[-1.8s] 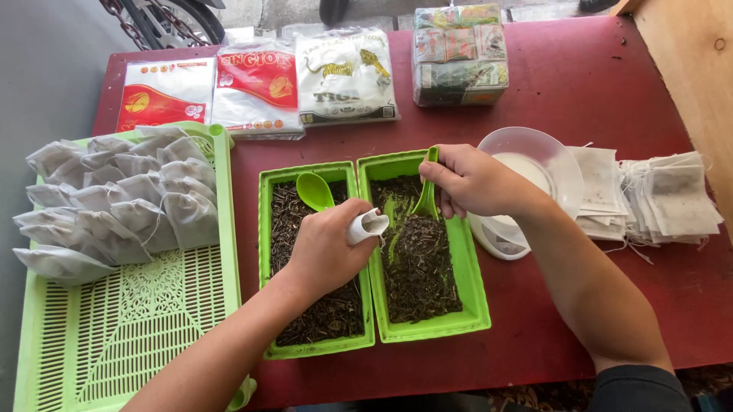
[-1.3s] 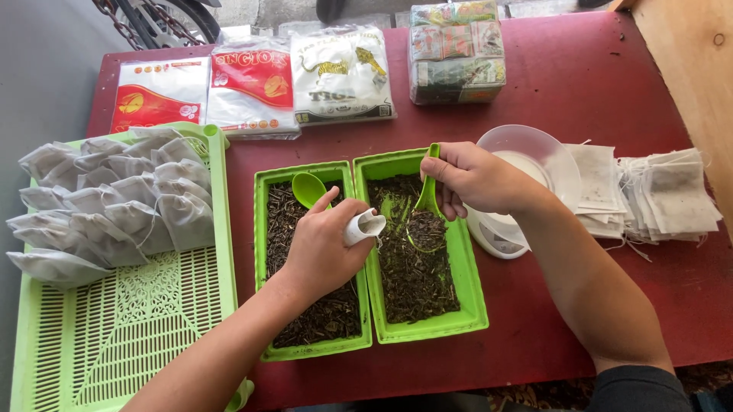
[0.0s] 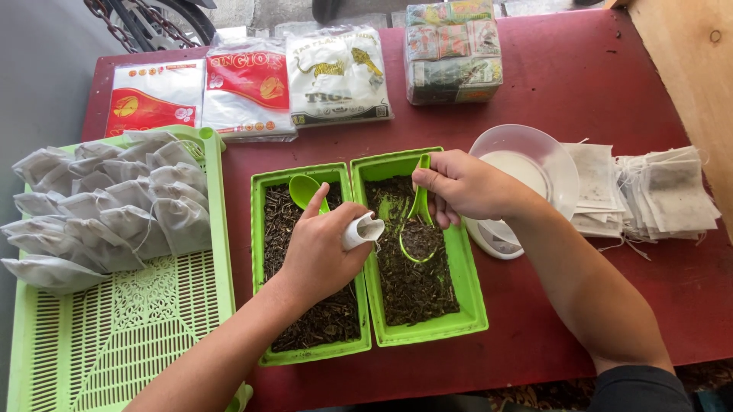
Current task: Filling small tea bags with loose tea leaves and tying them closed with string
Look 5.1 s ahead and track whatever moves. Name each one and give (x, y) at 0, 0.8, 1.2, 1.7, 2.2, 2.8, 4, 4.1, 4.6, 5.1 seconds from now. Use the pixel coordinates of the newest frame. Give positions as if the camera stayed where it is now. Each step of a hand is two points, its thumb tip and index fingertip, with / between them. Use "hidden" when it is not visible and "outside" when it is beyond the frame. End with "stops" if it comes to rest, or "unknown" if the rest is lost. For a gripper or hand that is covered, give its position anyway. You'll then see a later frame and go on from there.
white drawstring tea bag: (362, 231) (361, 226) (364, 226) (366, 233) (365, 234) (355, 219) (346, 219) (347, 219) (357, 223) (360, 224)
green plastic spoon: (419, 211) (415, 177) (404, 186) (392, 204) (384, 218) (368, 207) (371, 211) (388, 202) (429, 239) (417, 213)
left hand: (370, 233)/(367, 221) (375, 239)/(363, 206) (382, 242)/(370, 207) (383, 249)/(374, 210) (382, 243)/(374, 201) (376, 230)/(354, 199) (372, 226)/(362, 207) (372, 222)/(362, 211) (372, 229)/(370, 223) (371, 233)/(369, 230)
right hand: (418, 174)/(426, 199) (436, 138)/(430, 158) (425, 155)/(419, 170) (401, 180)/(399, 197) (392, 210)/(394, 218) (378, 219)/(377, 212) (395, 246)/(387, 218) (407, 230)/(403, 211) (429, 222)/(419, 216) (416, 201)/(409, 189)

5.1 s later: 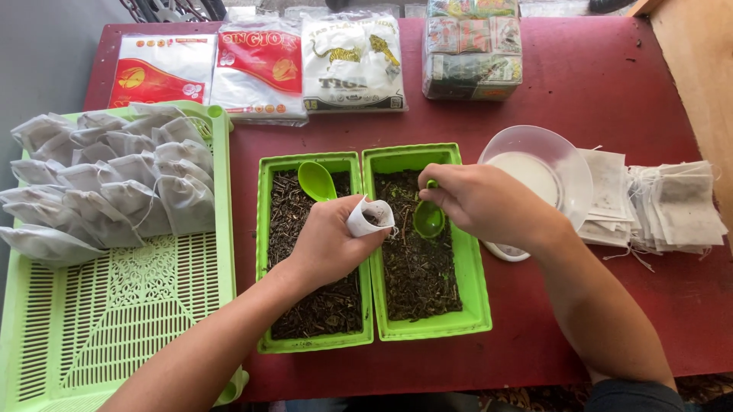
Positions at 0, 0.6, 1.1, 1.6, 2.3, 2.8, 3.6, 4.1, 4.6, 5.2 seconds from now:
white drawstring tea bag: (370, 217) (368, 216) (369, 215) (371, 214) (371, 216) (370, 215) (366, 211) (351, 213) (358, 215) (359, 211)
green plastic spoon: (429, 211) (411, 196) (415, 187) (412, 183) (414, 217) (428, 240) (413, 212) (413, 215) (421, 168) (419, 171)
left hand: (381, 228)/(379, 224) (384, 227)/(379, 228) (383, 228)/(380, 228) (385, 229)/(380, 225) (386, 232)/(378, 226) (385, 227)/(375, 231) (382, 232)/(373, 215) (381, 217)/(370, 201) (381, 219)/(373, 212) (378, 219)/(372, 210)
right hand: (429, 198)/(422, 185) (415, 186)/(410, 180) (422, 185)/(418, 176) (420, 186)/(414, 179) (417, 194)/(418, 206) (426, 216)/(422, 227) (416, 186)/(407, 194) (419, 186)/(414, 200) (435, 172)/(430, 172) (427, 168)/(427, 163)

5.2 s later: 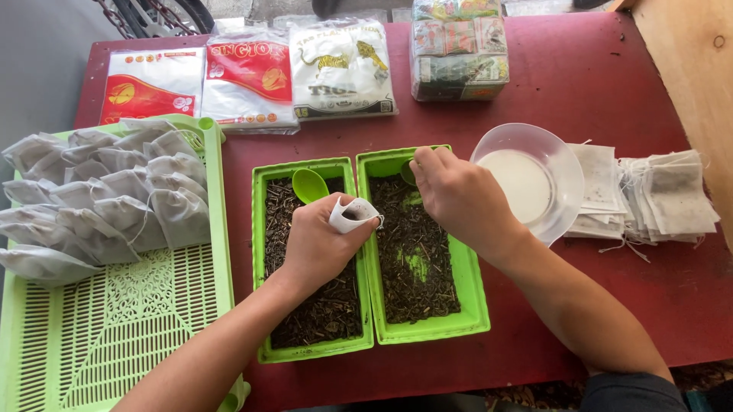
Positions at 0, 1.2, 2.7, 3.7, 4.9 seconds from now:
green plastic spoon: (410, 172) (399, 269) (424, 214) (427, 178) (411, 203)
right hand: (418, 168)/(418, 164) (391, 258)/(393, 261) (422, 179)/(430, 199) (431, 147)/(435, 160) (416, 202)/(407, 197)

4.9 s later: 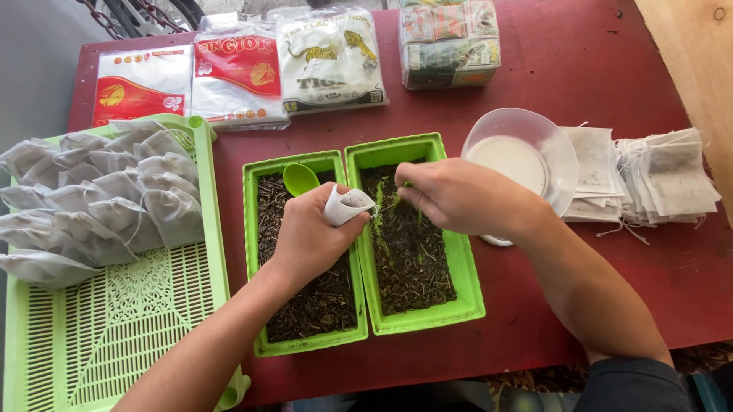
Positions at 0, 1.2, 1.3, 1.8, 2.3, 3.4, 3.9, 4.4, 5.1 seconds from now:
white drawstring tea bag: (347, 205) (349, 207) (348, 206) (347, 205) (349, 209) (365, 219) (345, 211) (339, 209) (336, 205)
green plastic spoon: (401, 195) (411, 219) (417, 212) (423, 208) (420, 187) (379, 196) (333, 217) (326, 215) (356, 201)
left hand: (363, 216)/(356, 200) (362, 218)/(355, 201) (362, 218)/(355, 201) (363, 218)/(356, 200) (364, 217)/(360, 202) (385, 236)/(379, 206) (382, 225)/(374, 205) (372, 218)/(364, 201) (372, 212)/(362, 196)
right hand: (405, 193)/(396, 188) (416, 183)/(409, 201) (419, 174)/(417, 194) (420, 164)/(422, 183) (424, 142)/(420, 162) (397, 170)/(395, 183) (391, 247)/(380, 230) (383, 239)/(370, 220) (400, 239)/(392, 219)

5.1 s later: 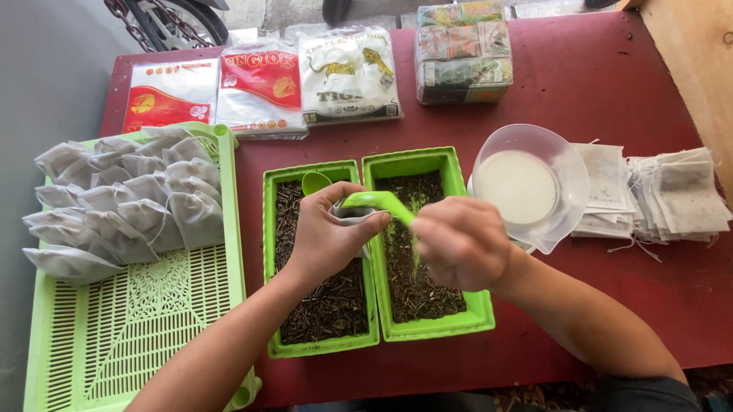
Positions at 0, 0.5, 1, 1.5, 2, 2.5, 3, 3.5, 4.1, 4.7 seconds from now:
white drawstring tea bag: (353, 213) (355, 218) (356, 217) (361, 218) (392, 220) (379, 226) (379, 213) (378, 207) (405, 180) (377, 205)
green plastic spoon: (392, 205) (422, 195) (430, 172) (448, 163) stops
left hand: (387, 220)/(377, 205) (387, 221)/(376, 213) (388, 224)/(377, 210) (390, 229)/(371, 183) (404, 262)/(402, 216) (399, 247)/(396, 222) (394, 222)/(401, 216) (383, 202)/(387, 226) (388, 221)/(371, 193) (394, 232)/(398, 209)
right hand: (416, 246)/(409, 227) (427, 175)/(431, 174) (444, 162)/(447, 127) (374, 232)/(380, 217) (419, 197)/(411, 200) (393, 224)/(398, 230) (411, 197)/(412, 207) (395, 223)/(398, 207) (411, 190)/(403, 193) (400, 201)/(403, 202)

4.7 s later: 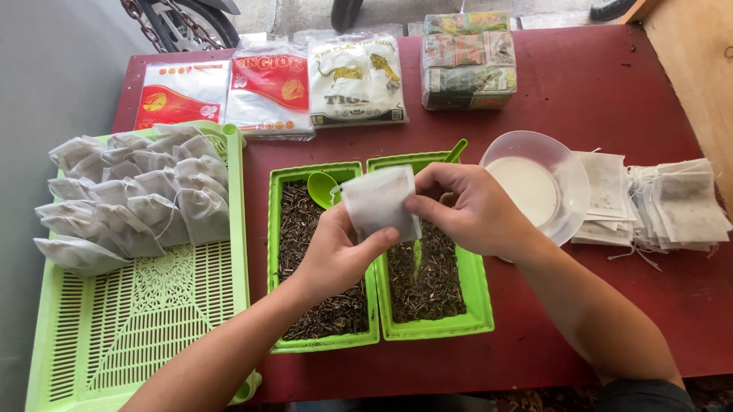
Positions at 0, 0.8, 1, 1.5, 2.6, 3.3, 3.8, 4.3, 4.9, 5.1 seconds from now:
white drawstring tea bag: (381, 205) (543, 158) (534, 163) (515, 152) stops
left hand: (397, 231)/(401, 209) (543, 159)/(537, 152) (535, 159)/(532, 154) (505, 137)/(506, 111) (426, 229)/(430, 201) (413, 221)/(422, 200) (412, 220)/(420, 207) (406, 222)/(417, 207) (412, 226)/(420, 207) (438, 217)/(452, 201)
right hand: (403, 201)/(407, 202) (561, 145)/(564, 142) (551, 149)/(552, 149) (540, 143)/(546, 138) (393, 240)/(391, 224) (404, 230)/(402, 225) (413, 231)/(416, 226) (412, 230)/(414, 225) (417, 239)/(415, 236) (448, 225)/(435, 223)

